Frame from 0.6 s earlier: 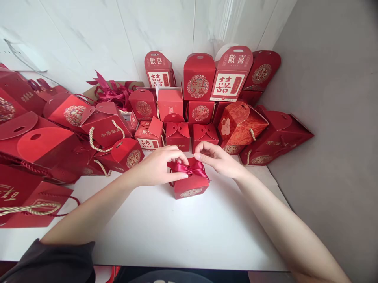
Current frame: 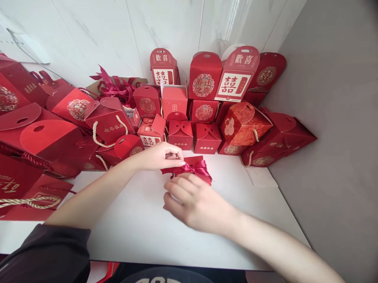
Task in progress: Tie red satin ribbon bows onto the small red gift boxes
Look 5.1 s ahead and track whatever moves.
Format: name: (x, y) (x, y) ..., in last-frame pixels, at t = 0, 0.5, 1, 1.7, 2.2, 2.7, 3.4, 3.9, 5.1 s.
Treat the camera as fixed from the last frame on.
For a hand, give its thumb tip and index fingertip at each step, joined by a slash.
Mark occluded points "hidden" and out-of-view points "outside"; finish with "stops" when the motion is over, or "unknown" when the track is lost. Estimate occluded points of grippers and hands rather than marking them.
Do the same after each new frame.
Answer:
small red gift box with cord handles: (194, 171) (196, 165) (181, 179) (183, 180) (184, 175) (182, 178) (183, 176) (184, 175) (181, 173)
red satin ribbon: (191, 168) (191, 162) (184, 167) (184, 170) (183, 165) stops
left hand: (186, 164)/(180, 166) (188, 165)/(178, 166) (186, 174)/(167, 163) (181, 169)/(164, 171) (181, 161)/(163, 165) (182, 178)/(163, 166) (180, 177)/(163, 165) (187, 173)/(164, 164) (183, 164)/(160, 164)
right hand: (169, 202)/(169, 200) (174, 190)/(172, 178) (197, 218)/(216, 225) (192, 172)/(197, 168) (206, 175)/(218, 176) unknown

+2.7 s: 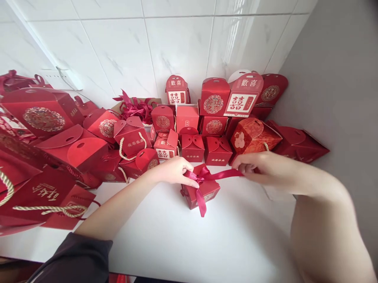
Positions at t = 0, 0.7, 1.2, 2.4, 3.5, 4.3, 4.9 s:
small red gift box with cord handles: (200, 188) (202, 186) (202, 185) (199, 183) (195, 179) stops
red satin ribbon: (199, 178) (200, 178) (201, 177) (200, 176) (195, 171) stops
left hand: (201, 188)/(181, 176) (199, 187)/(181, 175) (205, 183)/(183, 174) (201, 174)/(179, 174) (192, 167)/(182, 176) (192, 170)/(181, 176) (192, 171)/(180, 176)

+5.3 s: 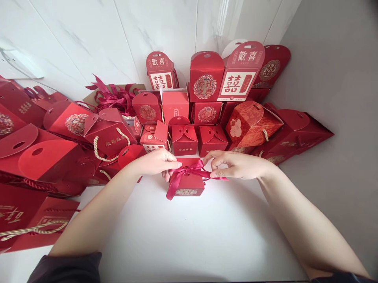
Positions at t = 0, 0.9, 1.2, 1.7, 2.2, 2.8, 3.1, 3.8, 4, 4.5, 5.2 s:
small red gift box with cord handles: (188, 178) (189, 180) (187, 179) (184, 179) (190, 177) (192, 173) (193, 170) (193, 169) (193, 170) (192, 173) (195, 169)
red satin ribbon: (188, 170) (188, 170) (186, 170) (184, 169) (189, 169) (194, 164) (195, 162) (195, 162) (194, 163) (190, 167) (193, 161)
left hand: (183, 167)/(170, 175) (184, 167)/(169, 173) (182, 166)/(169, 173) (183, 160)/(174, 167) (175, 174)/(165, 191) (180, 173)/(180, 192) (177, 172)/(171, 190) (178, 190)/(170, 203) (169, 167)/(164, 166) (191, 162)/(182, 171) (189, 156)/(179, 166)
right hand: (209, 176)/(215, 180) (198, 166)/(207, 174) (199, 167)/(208, 174) (200, 164)/(207, 172) (191, 161)/(201, 171) (198, 157)/(206, 168) (206, 156)/(215, 167) (207, 149)/(209, 162) (202, 156)/(203, 157) (199, 166)/(197, 166) (203, 160)/(200, 154)

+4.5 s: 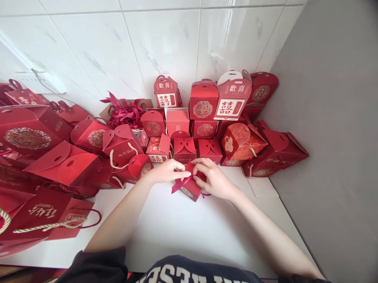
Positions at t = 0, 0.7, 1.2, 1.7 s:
right hand: (196, 177)/(195, 177) (200, 173)/(198, 167) (207, 169)/(209, 168) (210, 179)/(212, 174)

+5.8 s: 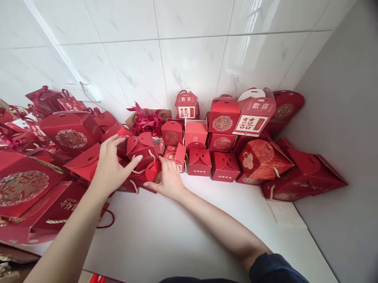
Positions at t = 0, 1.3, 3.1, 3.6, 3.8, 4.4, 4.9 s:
red petal-top box with gold rope handles: (142, 151) (201, 192) (333, 146) stops
small red box with gold emblem: (154, 172) (279, 123) (288, 124) stops
red petal-top box with round emblem: (86, 164) (86, 164) (86, 164) (86, 164) (100, 163) (180, 157) (205, 146)
dark red box with gold lettering and rope handle: (131, 182) (131, 182) (131, 182) (131, 182) (126, 174) (226, 172) (233, 148)
left hand: (142, 158)/(128, 137) (200, 215)/(197, 169) unknown
right hand: (143, 186)/(158, 156) (273, 121)/(301, 106) (294, 156)/(348, 142) (145, 192)/(146, 164) (123, 192)/(134, 158) (224, 191)/(240, 162) (219, 157)/(221, 144)

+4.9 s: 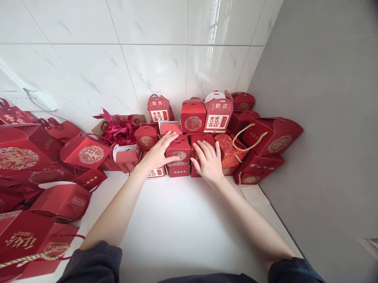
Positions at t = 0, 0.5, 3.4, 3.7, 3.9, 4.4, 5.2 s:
red arch-top box with gold medallion: (194, 116) (192, 119) (170, 110) stops
red double-happiness box with red cord: hidden hidden (160, 213) (168, 208) (168, 208) (170, 170) (171, 119)
small red box with medallion and gold rope: hidden hidden (180, 190) (202, 193) (204, 188) (212, 193) (201, 127)
left hand: (180, 158)/(179, 136) (173, 132)/(174, 122) (176, 237)/(132, 209) (174, 229)/(145, 196) (167, 228)/(148, 189) unknown
right hand: (193, 158)/(193, 145) (189, 124)/(184, 101) (192, 192)/(190, 173) (220, 195)/(218, 184) (210, 208)/(220, 180) (224, 198)/(229, 165) (191, 120)/(200, 106)

